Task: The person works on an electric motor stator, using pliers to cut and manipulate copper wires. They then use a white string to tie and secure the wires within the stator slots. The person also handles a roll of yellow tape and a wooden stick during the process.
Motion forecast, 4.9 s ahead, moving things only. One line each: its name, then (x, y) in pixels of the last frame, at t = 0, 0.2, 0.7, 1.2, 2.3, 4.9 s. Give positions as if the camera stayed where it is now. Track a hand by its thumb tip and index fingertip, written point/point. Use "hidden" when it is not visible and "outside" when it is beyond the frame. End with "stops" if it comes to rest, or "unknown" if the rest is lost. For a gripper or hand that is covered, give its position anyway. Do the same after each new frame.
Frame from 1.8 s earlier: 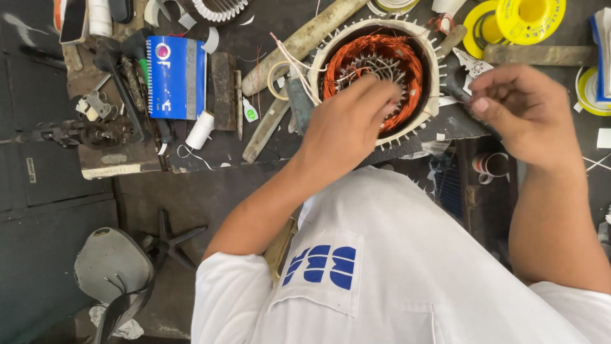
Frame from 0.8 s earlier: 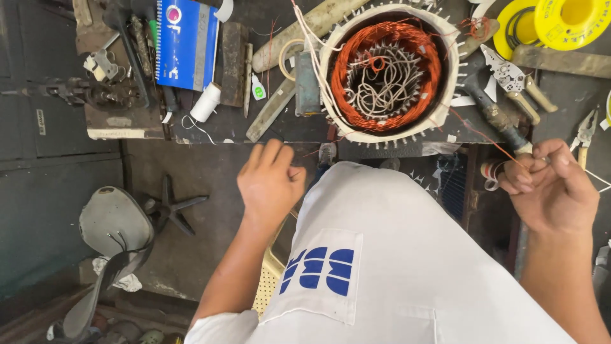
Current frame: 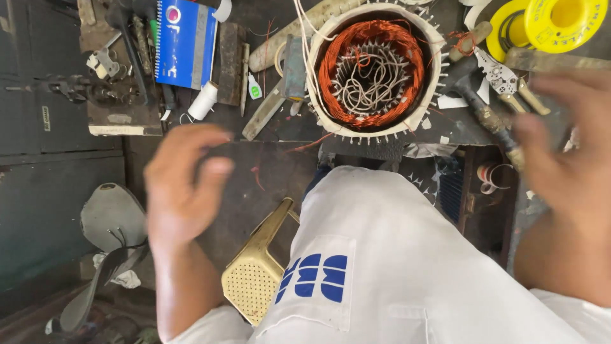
left hand: (220, 161)/(225, 142) (326, 162)/(325, 151) (301, 193)/(308, 196) (195, 156)/(211, 161) (314, 108)/(320, 106) (250, 91)/(255, 82)
right hand: (492, 109)/(507, 77) (456, 129)/(451, 123) (462, 188)/(455, 192) (527, 95)/(522, 86) (451, 88)/(454, 77) unknown

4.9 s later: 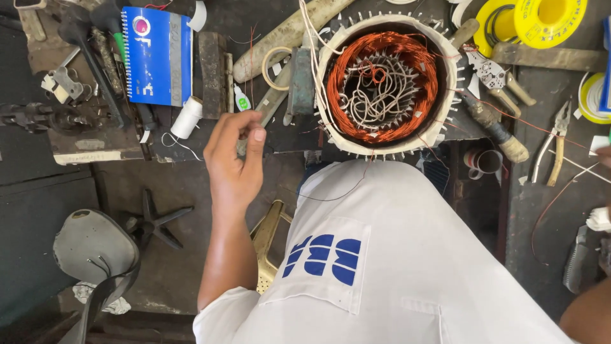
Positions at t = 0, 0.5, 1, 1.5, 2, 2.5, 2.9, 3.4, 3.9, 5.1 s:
small coil of copper wire: (378, 74) (378, 74) (378, 74) (378, 74) (378, 74) (378, 74) (378, 74) (378, 74) (378, 74) outside
left hand: (258, 126)/(262, 115) (292, 101)/(293, 89) (336, 3)/outside (288, 90)/(292, 81) (326, 112)/(330, 99) (304, 104)/(309, 93) (306, 102)/(312, 90) (297, 89)/(303, 80) (350, 97)/(349, 63) (446, 3)/(426, 1)

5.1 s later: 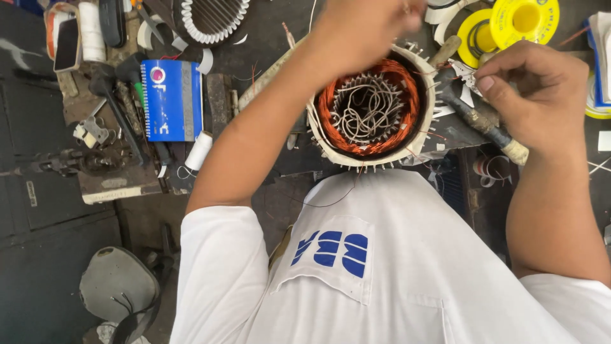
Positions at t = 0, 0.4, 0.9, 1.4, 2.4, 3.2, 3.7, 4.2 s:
small coil of copper wire: (411, 10) (359, 15) (385, 8) stops
left hand: (415, 19)/(400, 20) (362, 2)/(368, 18) (354, 33)/(350, 14) (323, 141)/(331, 122) (309, 149)/(304, 159) (322, 128)/(325, 128) (316, 135)/(317, 137) (318, 133)/(317, 136)
right hand: (482, 73)/(485, 72) (451, 69)/(449, 22) (444, 28)/(434, 9) (448, 167)/(434, 151) (390, 153)/(379, 139) (363, 171)/(349, 147) stops

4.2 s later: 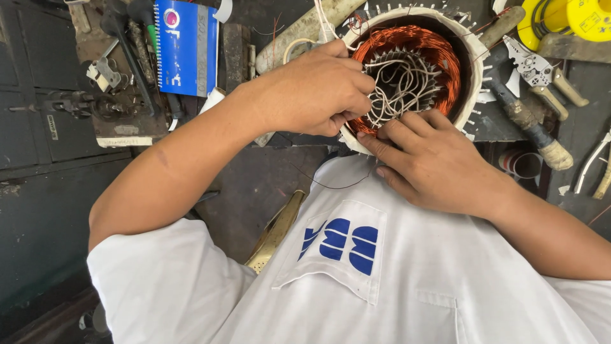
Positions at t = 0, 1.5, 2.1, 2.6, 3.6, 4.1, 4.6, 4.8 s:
left hand: (335, 117)/(333, 121) (353, 100)/(350, 112) (402, 69)/(402, 74) (439, 70)/(436, 76) (474, 16)/(465, 29) (511, 37)/(483, 61) (492, 54)/(454, 70) (490, 81)/(472, 70)
right hand: (377, 171)/(362, 138) (376, 167)/(365, 125) (414, 113)/(417, 96) (430, 111)/(438, 91) (519, 47)/(522, 46) (475, 79)/(484, 75) (471, 87)/(476, 89) (514, 102)/(529, 80)

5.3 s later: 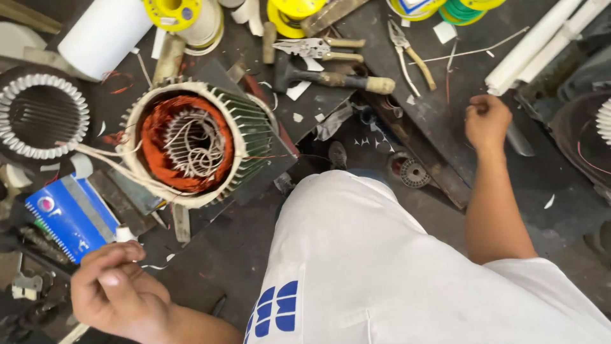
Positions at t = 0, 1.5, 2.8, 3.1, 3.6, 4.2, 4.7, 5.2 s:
white insulating sleeve: (477, 51) (477, 51) (300, 7) outside (232, 44) (241, 7) (242, 3) (222, 11)
left hand: (112, 274)/(121, 259) (443, 65)/(443, 57) (169, 189)/(172, 177) (198, 148)/(178, 123) (201, 120)/(186, 101) (197, 117)/(191, 102) (205, 114)/(199, 96) (210, 110)/(200, 88)
right hand: (474, 107)/(470, 101) (475, 109)/(480, 94) (226, 93)/(226, 90) (194, 106)/(197, 104) (216, 109)/(209, 109) (181, 98)/(183, 92) (189, 96)/(188, 88) (162, 69)/(167, 63)

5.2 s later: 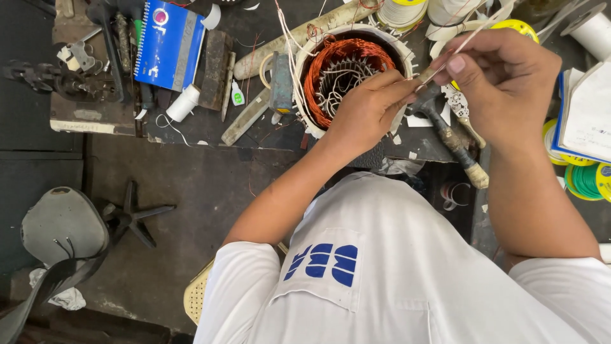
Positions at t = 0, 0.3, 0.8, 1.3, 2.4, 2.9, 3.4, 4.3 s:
white insulating sleeve: (468, 40) (481, 36) (538, 48) (536, 207) (381, 242) (286, 240) (210, 198) (195, 169)
left hand: (407, 97)/(423, 79) (410, 97)/(424, 79) (390, 145)/(383, 113) (489, 189)/(489, 184) (379, 255)/(382, 258) (274, 261)/(274, 266) (194, 209)/(190, 210) (182, 188)/(183, 189)
right hand: (450, 52)/(454, 50) (456, 53)/(465, 58) (520, 61)/(528, 62) (482, 199)/(482, 197) (444, 221)/(440, 215) (347, 237)/(341, 234) (248, 229)/(241, 226) (214, 241)/(207, 238)

